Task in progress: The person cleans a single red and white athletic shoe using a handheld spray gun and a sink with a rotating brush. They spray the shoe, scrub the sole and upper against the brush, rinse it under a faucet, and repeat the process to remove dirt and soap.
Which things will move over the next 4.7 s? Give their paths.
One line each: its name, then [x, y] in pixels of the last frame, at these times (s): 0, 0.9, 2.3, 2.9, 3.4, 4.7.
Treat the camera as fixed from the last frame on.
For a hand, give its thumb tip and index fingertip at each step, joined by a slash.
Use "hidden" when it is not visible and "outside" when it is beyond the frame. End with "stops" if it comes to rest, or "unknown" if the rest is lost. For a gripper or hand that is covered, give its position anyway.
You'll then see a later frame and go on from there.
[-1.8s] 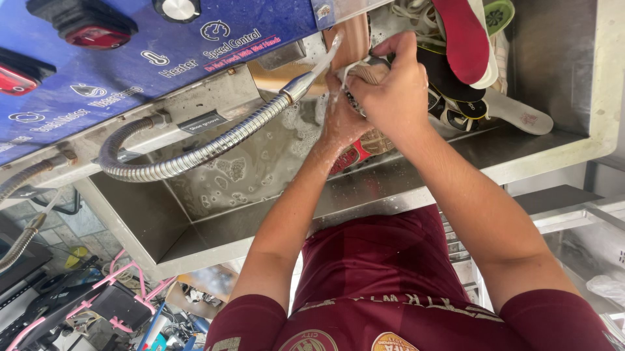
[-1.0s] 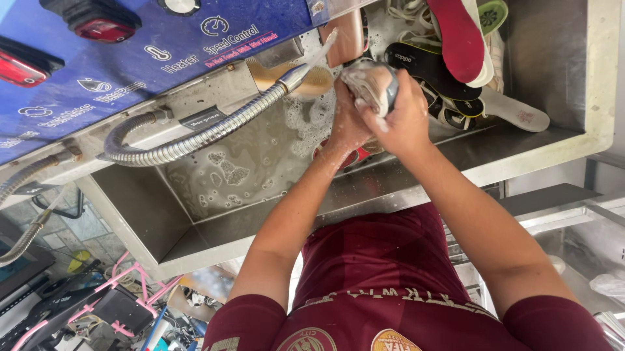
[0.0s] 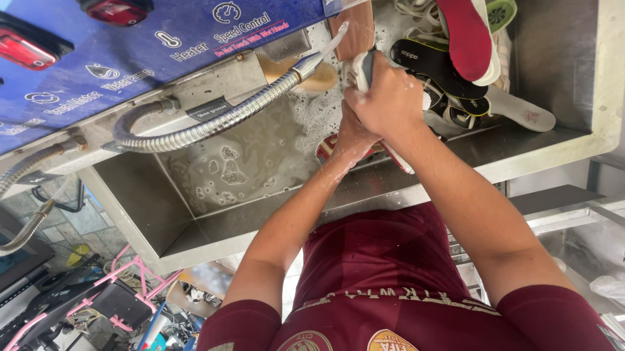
white and gray athletic shoe with red accents: [369, 90] [387, 121] [365, 132] [363, 124] [355, 98] [349, 101]
left hand: [396, 130]/[362, 100] [372, 140]/[368, 110] [352, 84]/[342, 63] [327, 51]/[347, 57] [326, 46]/[336, 47] [317, 44]/[325, 47]
right hand: [353, 91]/[375, 68] [397, 143]/[403, 109] [382, 169]/[373, 108] [376, 178]/[381, 116] [368, 98]/[360, 62] [366, 117]/[358, 70]

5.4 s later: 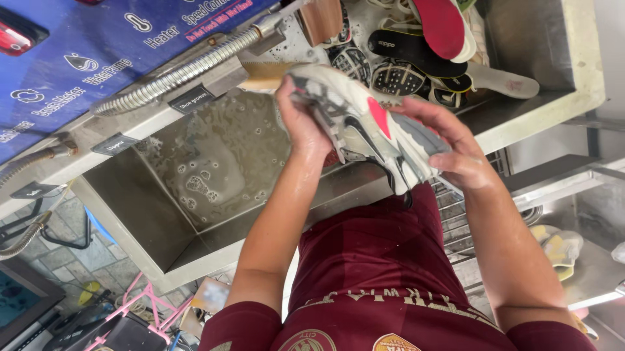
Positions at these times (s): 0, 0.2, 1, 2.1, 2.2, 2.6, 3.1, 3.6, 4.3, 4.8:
white and gray athletic shoe with red accents: [363, 129] [365, 131] [391, 104] [382, 91] [382, 87] [379, 84] [378, 94] [375, 97] [363, 93] [389, 70]
left hand: [286, 79]/[309, 70] [267, 112]/[286, 94] [385, 144]/[371, 137] [328, 37]/[336, 32] [328, 37]/[333, 32] [321, 37]/[330, 35] [335, 49]/[336, 41] [347, 72]/[324, 45] [357, 82]/[358, 45] [370, 60]/[376, 43]
right hand: [430, 163]/[408, 101] [453, 154]/[437, 88] [399, 109]/[401, 71] [384, 62]/[357, 83] [382, 54]/[355, 79] [371, 38]/[352, 73] [380, 63]/[354, 85] [384, 90]/[371, 59] [386, 106]/[392, 56] [407, 67]/[395, 33]

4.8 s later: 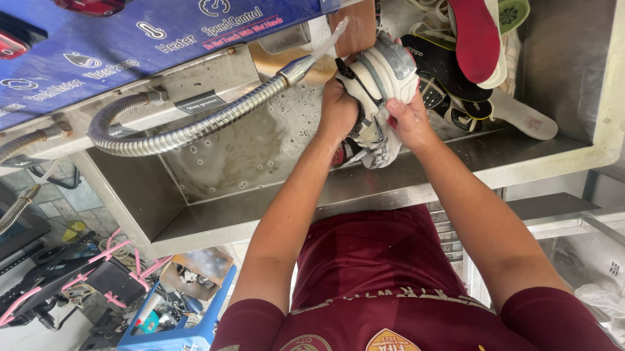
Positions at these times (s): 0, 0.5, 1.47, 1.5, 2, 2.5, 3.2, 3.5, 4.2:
white and gray athletic shoe with red accents: [377, 99] [376, 100] [352, 96] [350, 94] [338, 126] [338, 113] [334, 149] [327, 163] [319, 173]
left hand: [362, 84]/[370, 68] [354, 76]/[363, 67] [325, 29]/[345, 25] [324, 31]/[345, 28] [310, 73]/[320, 64] [311, 70]/[326, 68] [327, 129]/[336, 93] [314, 151]/[330, 116] [313, 155]/[310, 126]
right hand: [392, 103]/[390, 61] [377, 83]/[389, 34] [355, 73]/[382, 16] [353, 72]/[380, 16] [347, 122]/[348, 67] [351, 108]/[353, 58] [339, 183]/[366, 111] [337, 191]/[364, 107] [332, 194]/[368, 119]

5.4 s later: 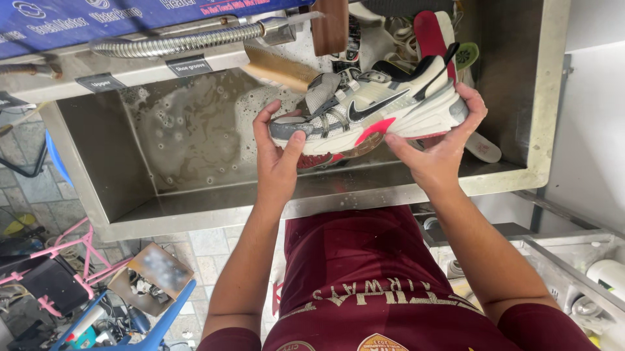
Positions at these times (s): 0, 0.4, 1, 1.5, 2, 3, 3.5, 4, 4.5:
white and gray athletic shoe with red accents: [369, 112] [363, 114] [346, 133] [342, 99] [344, 58] [350, 42] [353, 47] [353, 86] [351, 101]
left hand: [301, 135]/[278, 105] [300, 142]/[284, 123] [247, 130]/[267, 142] [263, 88]/[280, 89] [267, 61]/[290, 64] [289, 65]/[306, 68] [281, 65]/[295, 65] [290, 96]/[284, 78] [295, 124]/[297, 116]
right hand: [395, 138]/[457, 92] [419, 106]/[451, 82] [401, 119]/[421, 89] [383, 122]/[413, 51] [373, 69]/[407, 12] outside [381, 46]/outside [423, 79]/[420, 36] [438, 56]/[413, 51]

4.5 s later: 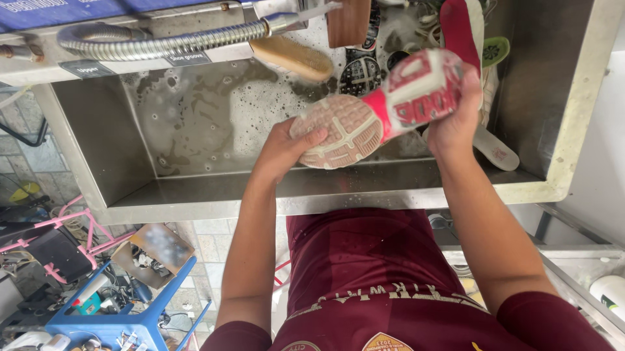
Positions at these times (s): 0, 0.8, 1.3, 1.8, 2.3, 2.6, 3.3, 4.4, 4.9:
white and gray athletic shoe with red accents: [379, 112] [400, 93] [382, 112] [322, 133] [303, 123] [297, 141] [260, 137] [287, 145] [253, 131]
left hand: [320, 133]/[320, 122] [400, 121]/[424, 128] [355, 150]/[374, 151] [237, 126]/[274, 138] [232, 134]/[170, 86] [265, 168]/[280, 145] [274, 187]/[259, 163] [280, 179]/[284, 180] [256, 161]/[267, 149]
right hand: [478, 74]/[448, 64] [424, 5]/[404, 5] [426, 30]/[404, 24] [372, 135]/[383, 89] [360, 145]/[370, 122] [344, 157]/[371, 134] [303, 155]/[334, 129] [312, 190]/[311, 143] [267, 167]/[272, 123]

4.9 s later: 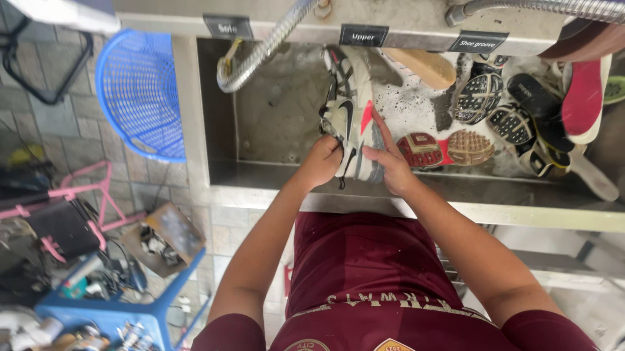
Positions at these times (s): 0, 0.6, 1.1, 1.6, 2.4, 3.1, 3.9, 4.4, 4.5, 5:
white and gray athletic shoe with red accents: [352, 115] [305, 87] [305, 77] [320, 75] [319, 67] [330, 61] [316, 87] [321, 84] [321, 83] [340, 71]
left hand: [343, 147]/[357, 136] [295, 53]/[300, 41] [292, 43]/[296, 36] [302, 37]/[304, 35] outside [306, 52]/[303, 57] [317, 44]/[318, 46] [318, 68]/[320, 37] [320, 63]/[324, 35] [318, 94]/[330, 62]
right hand: [367, 152]/[373, 110] [312, 92]/[316, 63] [315, 85]/[322, 48] [334, 78]/[340, 48] [298, 105]/[343, 39] [313, 83]/[322, 56] [333, 45]/[330, 39] [316, 81]/[328, 55] [320, 67]/[331, 46] [317, 109]/[327, 70]

